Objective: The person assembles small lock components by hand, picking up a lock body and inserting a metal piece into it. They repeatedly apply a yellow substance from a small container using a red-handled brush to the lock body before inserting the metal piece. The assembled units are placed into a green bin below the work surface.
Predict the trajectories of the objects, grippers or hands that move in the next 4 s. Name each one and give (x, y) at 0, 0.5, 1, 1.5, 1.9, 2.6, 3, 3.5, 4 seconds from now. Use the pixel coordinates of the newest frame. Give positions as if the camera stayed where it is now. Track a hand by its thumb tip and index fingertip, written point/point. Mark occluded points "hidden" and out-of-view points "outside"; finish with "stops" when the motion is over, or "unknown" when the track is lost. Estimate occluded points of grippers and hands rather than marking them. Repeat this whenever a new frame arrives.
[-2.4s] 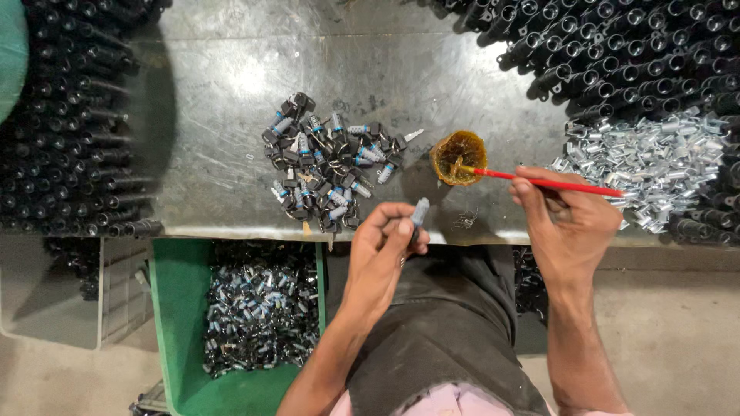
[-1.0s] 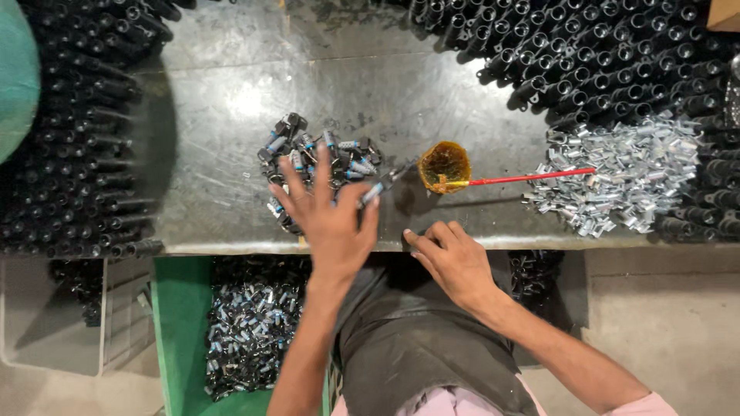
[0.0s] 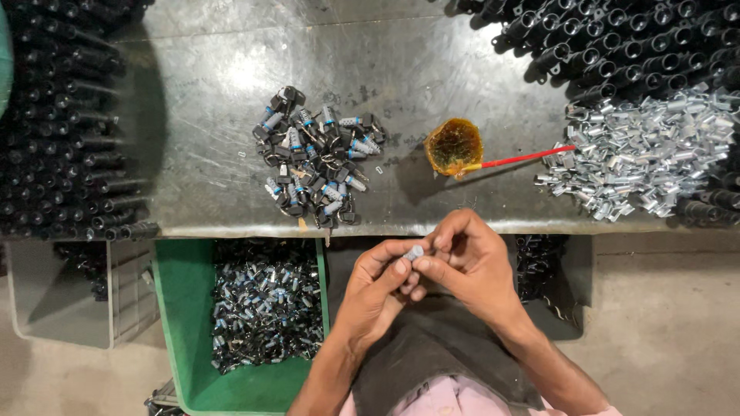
red-handled brush: (515, 159) (552, 152) (534, 162) (554, 203) (540, 164) stops
grey lock cylinder with key: (414, 254) (393, 270) (423, 243) (412, 210) (269, 309) hidden hidden hidden hidden
grey lock cylinder with key: hidden hidden hidden hidden hidden hidden (332, 171) (407, 236) (404, 271)
left hand: (407, 260)/(421, 245) (387, 281)/(389, 265) (414, 253)/(413, 245) (394, 218)/(407, 212) (292, 299)/(292, 290) (365, 152)/(372, 138) (331, 170)/(338, 164) (402, 249)/(409, 235) (401, 261)/(409, 265)
right hand: (423, 262)/(438, 241) (560, 153)/(551, 151) (521, 172)/(530, 160) (540, 196)/(544, 189) (471, 234)/(466, 216) (429, 247)/(433, 208) (436, 246)/(436, 236) (419, 249)/(424, 244) (438, 270)/(449, 220)

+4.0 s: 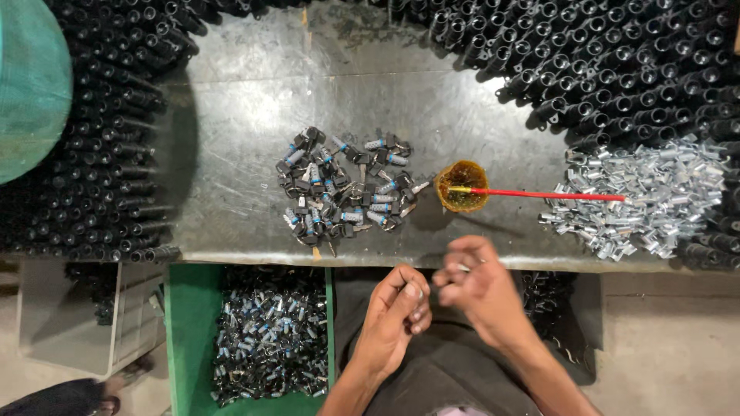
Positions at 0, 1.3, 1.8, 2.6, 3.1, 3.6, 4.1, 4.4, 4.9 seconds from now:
grey lock cylinder with key: (414, 296) (339, 337) hidden hidden hidden hidden hidden hidden hidden
grey lock cylinder with key: hidden hidden hidden hidden hidden (378, 195) (430, 265) (423, 256) (426, 264)
left hand: (412, 286)/(419, 291) (345, 315)/(349, 311) (379, 196)/(383, 188) (360, 263)/(352, 250) (382, 241)/(373, 225) (383, 201)/(370, 188) (426, 271)/(435, 260) (418, 268)/(424, 252) (417, 274)/(427, 261)
right hand: (446, 296)/(457, 250) (493, 259)/(487, 245) (474, 291)/(468, 274) (474, 287)/(466, 270) (496, 261)/(490, 239) (501, 277)/(499, 253) (487, 260)/(490, 252) (435, 271)/(440, 264) (437, 275)/(441, 268)

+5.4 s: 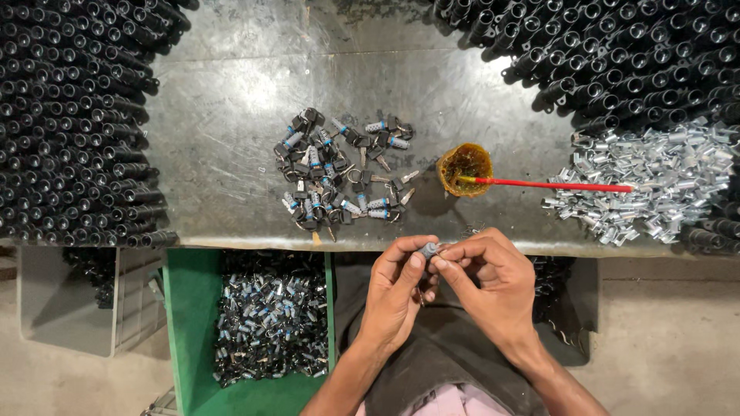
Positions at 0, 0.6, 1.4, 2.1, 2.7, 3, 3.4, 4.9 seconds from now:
red-handled brush: (546, 185) (546, 185) (559, 182) (574, 211) (547, 192) stops
grey lock cylinder with key: (429, 251) (432, 255) (420, 240) (427, 217) hidden hidden hidden hidden
pile of lock cylinders with keys: (343, 170) (343, 170) (343, 170) (343, 170) (343, 170) (343, 170) (343, 170) (325, 174)
left hand: (418, 258)/(430, 245) (421, 260)/(434, 246) (413, 249)/(415, 234) (412, 225)/(422, 218) (340, 274)/(339, 256) (385, 218)/(379, 202) (388, 224)/(381, 213) (289, 206)/(290, 197)
right hand: (442, 263)/(446, 254) (447, 264)/(452, 257) (552, 185)/(556, 174) (579, 201)/(572, 198) (495, 248)/(486, 227) (443, 262)/(452, 227) (458, 258)/(457, 250) (332, 168)/(332, 156)

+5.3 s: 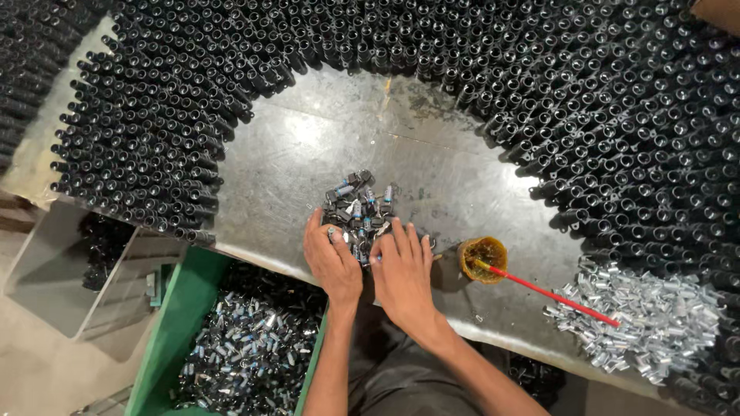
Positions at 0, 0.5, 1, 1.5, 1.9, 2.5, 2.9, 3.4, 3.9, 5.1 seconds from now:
grey lock cylinder with key: (332, 232) (324, 223) (360, 260) (312, 279) (255, 302) (415, 304) (419, 313) (409, 285) (393, 271) (420, 301)
pile of lock cylinders with keys: (365, 216) (382, 229) stops
left hand: (336, 232)/(333, 225) (324, 222)/(332, 219) (354, 265)/(368, 269) (118, 268)/(127, 266) (260, 278)/(281, 265) (399, 307)/(412, 303) (403, 308)/(420, 310) (399, 292)/(412, 281) (392, 277)/(393, 263) (419, 305)/(420, 296)
right hand: (377, 261)/(379, 251) (405, 329)/(409, 321) (422, 330)/(425, 326) (404, 338)/(408, 335) (407, 338)/(413, 334) (420, 318)/(426, 314) (424, 324)/(437, 315) (456, 305)/(442, 296) (464, 327)/(451, 309) (459, 351)/(459, 327)

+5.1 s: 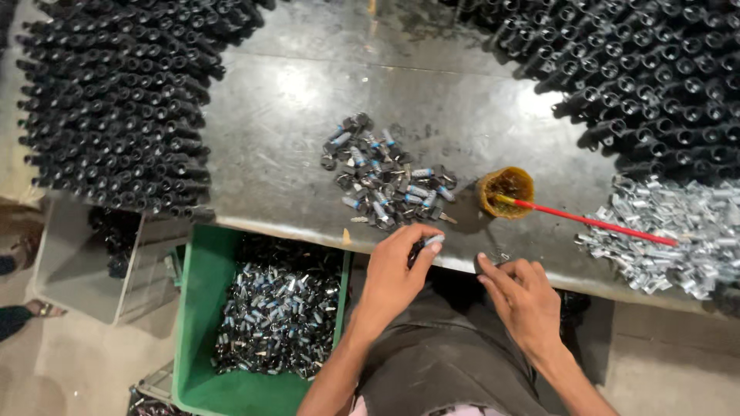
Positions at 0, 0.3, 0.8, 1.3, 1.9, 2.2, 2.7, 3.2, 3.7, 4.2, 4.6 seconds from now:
red-handled brush: (584, 220) (584, 220) (584, 220) (584, 220) (602, 223) (600, 226) (584, 207) (581, 199) stops
grey lock cylinder with key: (432, 240) (445, 251) (450, 253) (455, 260) (460, 204) (466, 206) (446, 223) hidden hidden hidden hidden
grey lock cylinder with key: hidden hidden hidden hidden hidden hidden hidden hidden (426, 201) (428, 250) (434, 249)
left hand: (433, 245)/(433, 235) (439, 257)/(449, 245) (440, 259)/(452, 251) (443, 260)/(460, 256) (445, 208)/(453, 204) (449, 211)/(459, 208) (431, 232)/(445, 221) (389, 241)/(383, 236) (422, 209)/(418, 195) (426, 255)/(440, 247) (428, 259)/(436, 243)
right hand: (481, 282)/(478, 258) (470, 275)/(474, 264) (460, 265)/(465, 258) (456, 274)/(471, 258) (603, 223)/(603, 214) (608, 229)/(607, 221) (580, 218)/(572, 211) (495, 278)/(496, 264) (511, 276)/(513, 268) (473, 272)/(481, 268) (445, 264)/(453, 258)

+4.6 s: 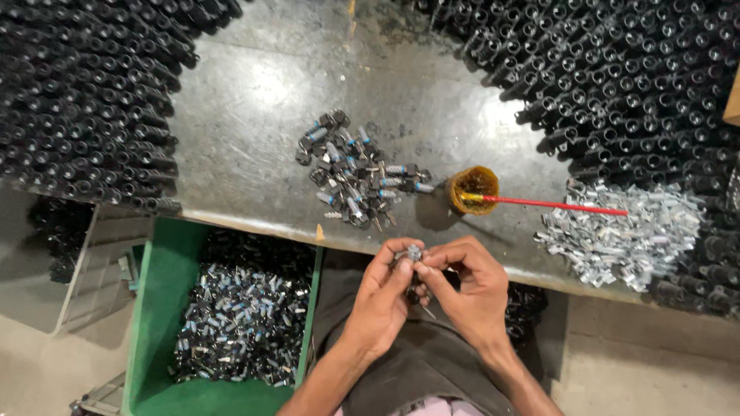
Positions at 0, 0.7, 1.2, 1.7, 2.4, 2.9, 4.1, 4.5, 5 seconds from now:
red-handled brush: (543, 205) (543, 205) (543, 205) (543, 205) (545, 214) (546, 239) (536, 216) stops
grey lock cylinder with key: (414, 253) (415, 259) (411, 258) (421, 259) (427, 238) (438, 222) hidden hidden hidden
grey lock cylinder with key: hidden hidden hidden hidden hidden hidden (424, 193) (397, 245) (423, 255)
left hand: (408, 262)/(415, 247) (404, 263)/(419, 252) (407, 270)/(414, 258) (413, 268)/(420, 254) (414, 245)/(421, 239) (424, 225)/(433, 225) (414, 203)/(416, 188) (396, 256)/(400, 240) (417, 264)/(423, 256)
right hand: (424, 267)/(431, 261) (427, 268)/(430, 262) (426, 271)/(432, 265) (431, 268)/(441, 261) (534, 217)/(539, 206) (545, 238)/(544, 232) (457, 288)/(446, 268) (458, 281)/(457, 273) (432, 269)/(438, 262)

